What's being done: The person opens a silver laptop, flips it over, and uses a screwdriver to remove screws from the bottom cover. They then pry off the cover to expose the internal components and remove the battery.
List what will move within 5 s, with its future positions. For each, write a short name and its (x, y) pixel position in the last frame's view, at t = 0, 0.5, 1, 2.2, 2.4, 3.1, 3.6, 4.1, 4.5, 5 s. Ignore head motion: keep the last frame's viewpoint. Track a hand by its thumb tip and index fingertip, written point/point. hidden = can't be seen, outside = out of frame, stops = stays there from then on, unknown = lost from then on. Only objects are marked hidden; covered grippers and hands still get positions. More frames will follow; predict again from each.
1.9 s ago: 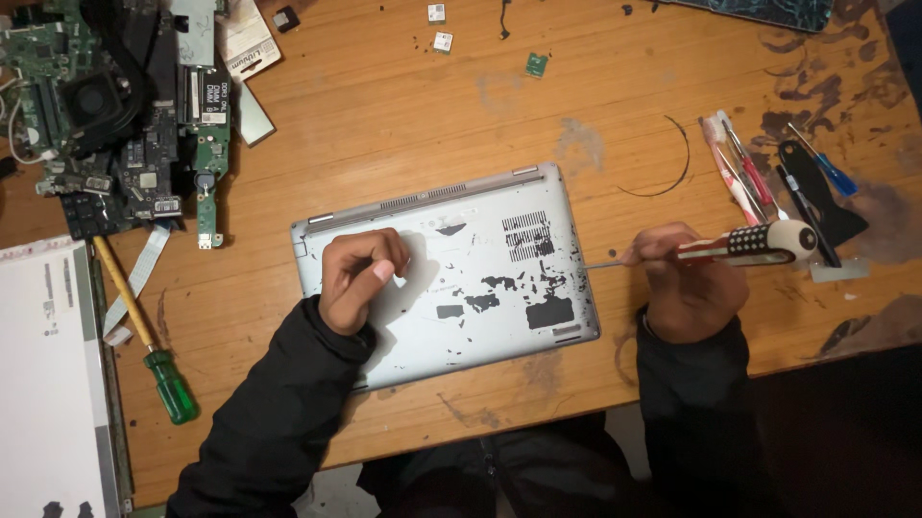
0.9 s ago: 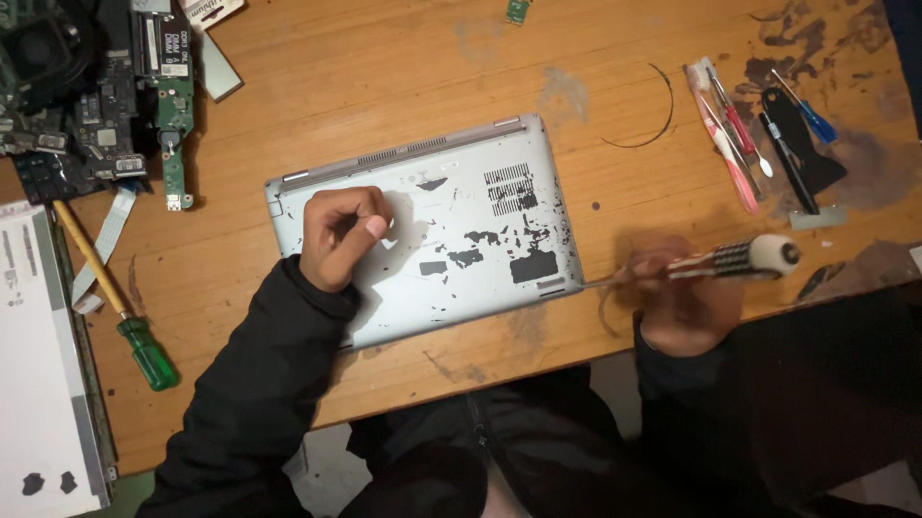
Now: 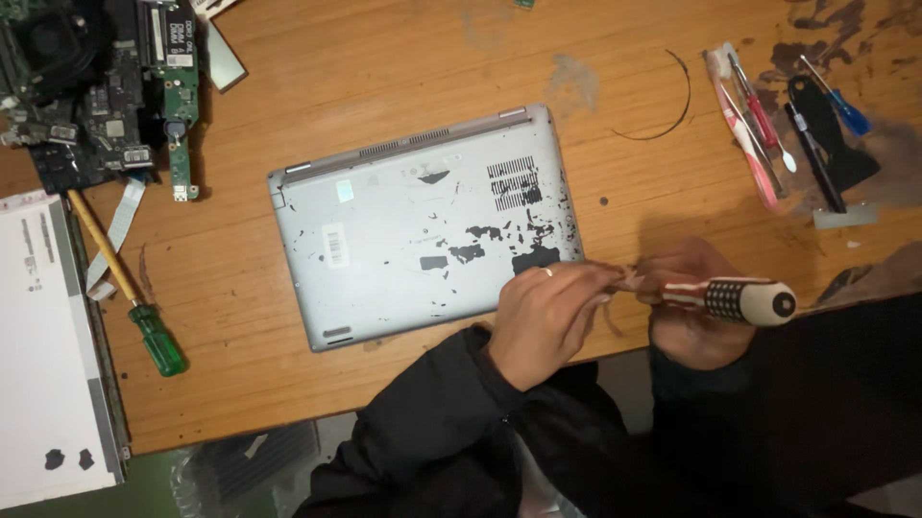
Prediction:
stars-and-stripes screwdriver: (683, 294) (673, 279) (665, 286) (661, 278) (667, 311) (638, 318) (558, 268) (624, 226) (667, 250) (676, 283)
left hand: (602, 296)/(612, 276) (614, 282)/(610, 279) (607, 285)/(618, 274) (599, 299)/(604, 286) (589, 294)/(601, 287) outside outside outside (508, 324)/(515, 312) (597, 297)/(583, 292)
right hand: (721, 294)/(656, 277) (646, 288)/(661, 257) (634, 291)/(661, 271) (625, 279)/(630, 270) (622, 303)/(628, 286) (619, 312)/(584, 302) (561, 278)/(544, 278) (603, 263)/(595, 253) (620, 269)/(617, 260) (609, 292)/(624, 278)

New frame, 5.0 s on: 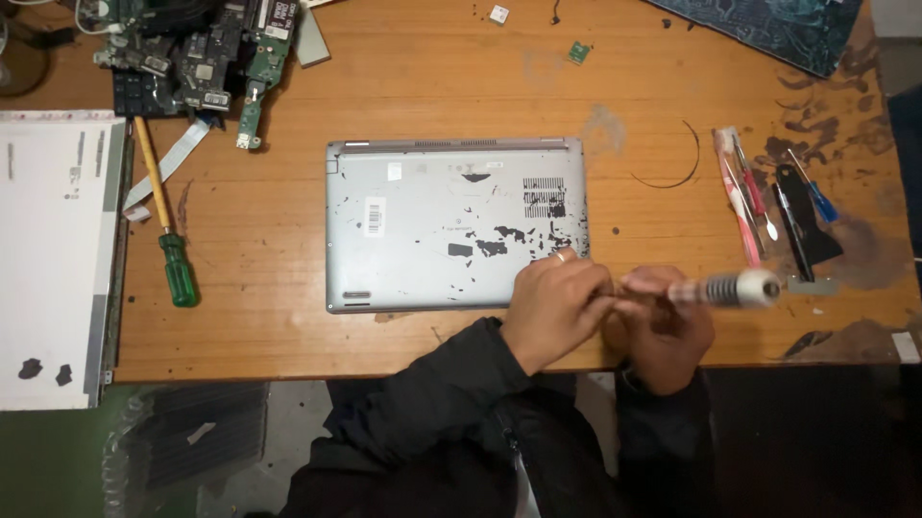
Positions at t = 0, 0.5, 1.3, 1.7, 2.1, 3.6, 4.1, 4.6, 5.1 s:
stars-and-stripes screwdriver: (684, 292) (644, 261) (234, 256) (243, 259) (249, 242) (253, 316) (247, 319) (239, 315) (243, 296)
left hand: (612, 299)/(601, 292) (589, 298)/(581, 291) (317, 302)/(319, 289) (318, 309)/(322, 298) (322, 309)/(325, 302) (318, 320)/(314, 305) (317, 317)/(313, 309) (317, 317)/(314, 303) (312, 319)/(303, 317)
right hand: (624, 295)/(639, 283) (612, 282)/(612, 262) (303, 292)/(294, 271) (310, 298)/(293, 279) (295, 301)/(286, 277) (296, 329)/(274, 321) (298, 326)/(266, 312) (291, 325)/(270, 305) (294, 317)/(270, 306)

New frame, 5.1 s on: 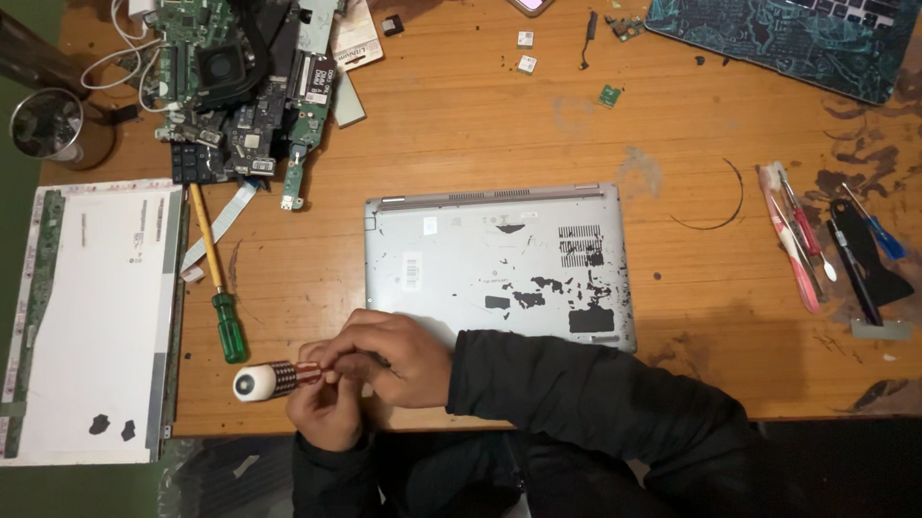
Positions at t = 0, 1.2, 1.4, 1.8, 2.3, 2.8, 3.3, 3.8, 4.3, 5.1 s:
stars-and-stripes screwdriver: (304, 374) (295, 403) (298, 378) (331, 380) (661, 207) (789, 200) stops
thin metal pry tool: (807, 226) (807, 226) (807, 226) (807, 226) (807, 226) (807, 226) (807, 226) (766, 182) (714, 127) (616, 112)
left hand: (357, 367)/(349, 365) (353, 371)/(346, 353) (355, 361)/(347, 354) (386, 350)/(380, 335) (387, 343)/(375, 335) (185, 341)/(192, 315) (446, 188)/(437, 192) (456, 193)/(448, 197) (484, 238)/(472, 188) (500, 191)/(470, 186)
right hand: (342, 370)/(320, 361) (342, 385)/(309, 367) (343, 387)/(316, 370) (364, 375)/(354, 362) (663, 235)/(676, 241) (825, 239)/(831, 245) (851, 241)/(852, 248) outside (709, 110)/(720, 112) (623, 86)/(616, 102)

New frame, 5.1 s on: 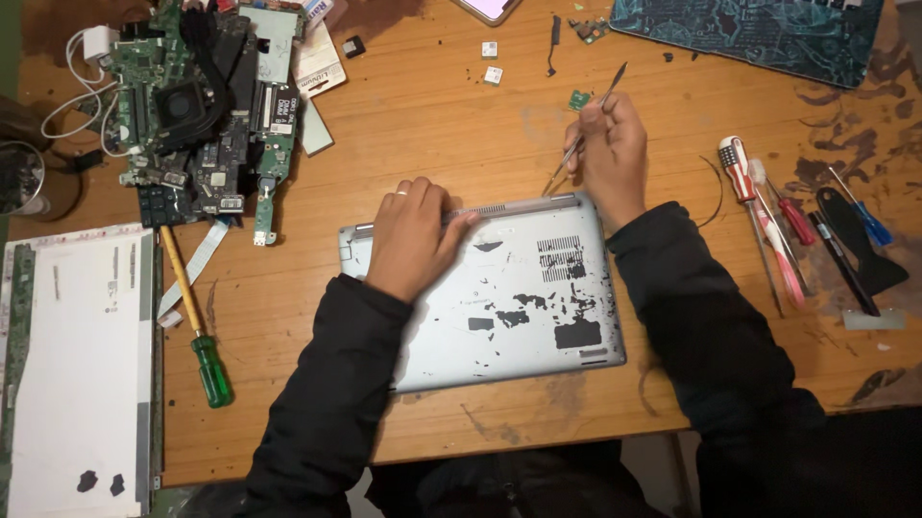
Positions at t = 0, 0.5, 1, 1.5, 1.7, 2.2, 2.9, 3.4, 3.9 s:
thin metal pry tool: (585, 128) (572, 124) (627, 142) (607, 173) (611, 174) (611, 171) (612, 168) stops
left hand: (475, 216)/(445, 213) (478, 209)/(448, 211) (472, 205)/(456, 209) (470, 198)/(453, 203) (468, 199)/(447, 207) (430, 201)/(411, 213) (396, 202)/(371, 211) (348, 215)/(350, 222) (339, 213)/(345, 231)
right hand: (589, 103)/(585, 118) (562, 102)/(572, 114) (660, 77)/(640, 102) (577, 180)/(595, 193) (585, 172)/(597, 188) (586, 171)/(595, 193) (588, 170)/(596, 193) (588, 169)/(599, 193) (587, 169)/(589, 190)

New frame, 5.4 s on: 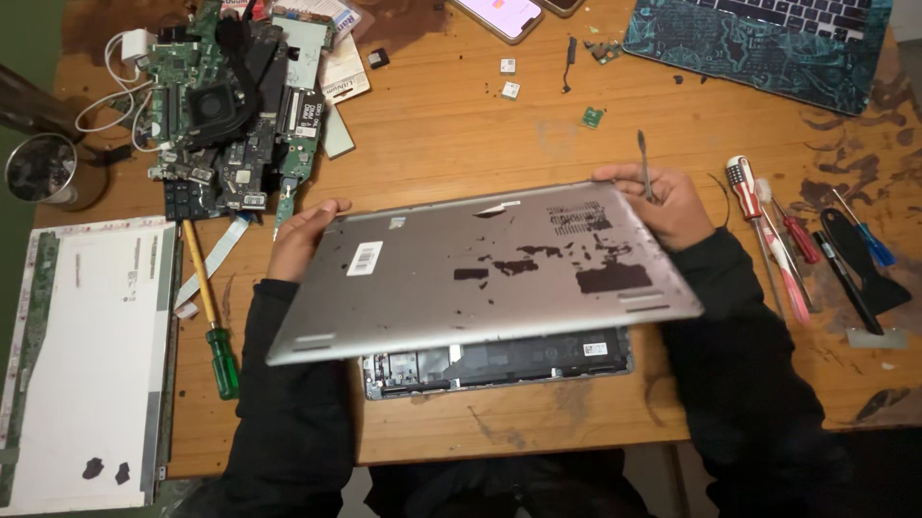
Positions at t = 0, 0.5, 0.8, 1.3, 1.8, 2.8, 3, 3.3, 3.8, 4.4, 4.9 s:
silver laptop bottom cover: (486, 268) (471, 252) (464, 134) (467, 135) (467, 126) (469, 131) (468, 131) (466, 128) (479, 145) (473, 133) (357, 160)
thin metal pry tool: (645, 173) (650, 184) (659, 173) (655, 176) (666, 182) (666, 184) (665, 185) (662, 181) (648, 169) (647, 170) (672, 173)
left hand: (329, 207)/(346, 207) (238, 197)/(327, 208) (317, 219)/(324, 243) (326, 217)/(330, 244) (317, 228)/(333, 236) (295, 229)/(330, 238) (302, 228)/(335, 231) (295, 230)/(310, 252) (349, 215)/(356, 217) (336, 215)/(340, 220) (313, 281)/(316, 259)
right hand: (618, 195)/(600, 177) (615, 213)/(605, 195) (631, 192)/(637, 208) (632, 197)/(637, 208) (629, 207)/(630, 200) (640, 207)/(638, 203) (640, 206)/(636, 205) (637, 198)/(636, 206) (624, 171)/(623, 192) (625, 170)/(620, 189) (672, 138)/(635, 148)

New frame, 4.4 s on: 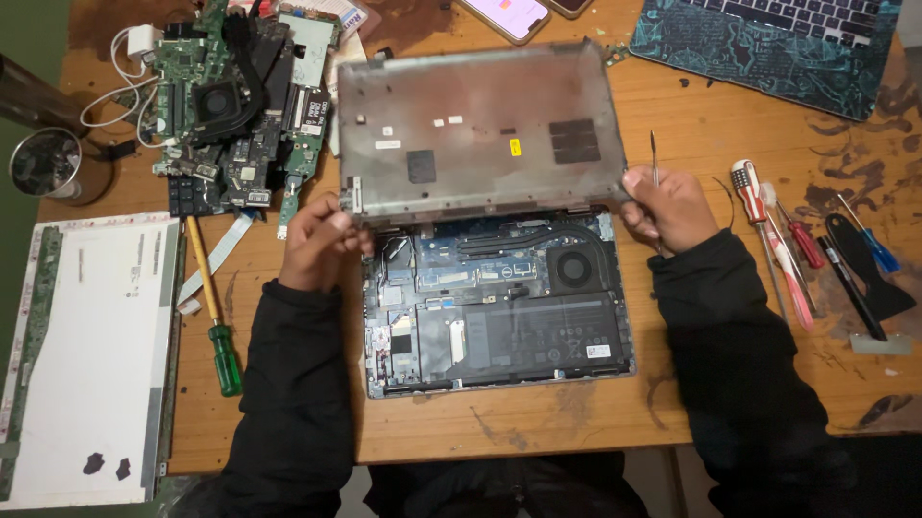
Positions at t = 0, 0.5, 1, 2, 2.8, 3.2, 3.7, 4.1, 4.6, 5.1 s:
stars-and-stripes screwdriver: (759, 227) (759, 227) (759, 227) (759, 227) (759, 227) (759, 227) (759, 227) (759, 227) (742, 226) (860, 195)
silver laptop bottom cover: (481, 134) (362, 159) (203, 340) (216, 335) (220, 330) (213, 322) (201, 301) (236, 294) stops
thin metal pry tool: (655, 173) (680, 176) (722, 151) (696, 168) (696, 193) (699, 197) (705, 209) (704, 239) stops
left hand: (343, 214)/(346, 218) (319, 278)/(322, 257) (262, 427)/(237, 398) (287, 437)/(256, 426) (258, 443)/(284, 461) (235, 447)/(260, 457) (237, 427)/(249, 455) (225, 434)/(235, 449) (336, 324)/(361, 334) (472, 290)/(459, 298)
right hand: (633, 173)/(628, 192) (680, 142)/(643, 151) (706, 151)/(687, 168) (693, 187)/(705, 154) (705, 203)/(715, 171) (697, 206)/(715, 183) (702, 228)/(721, 211) (711, 287)/(717, 282) (761, 276)/(769, 272) (839, 245)/(844, 245)

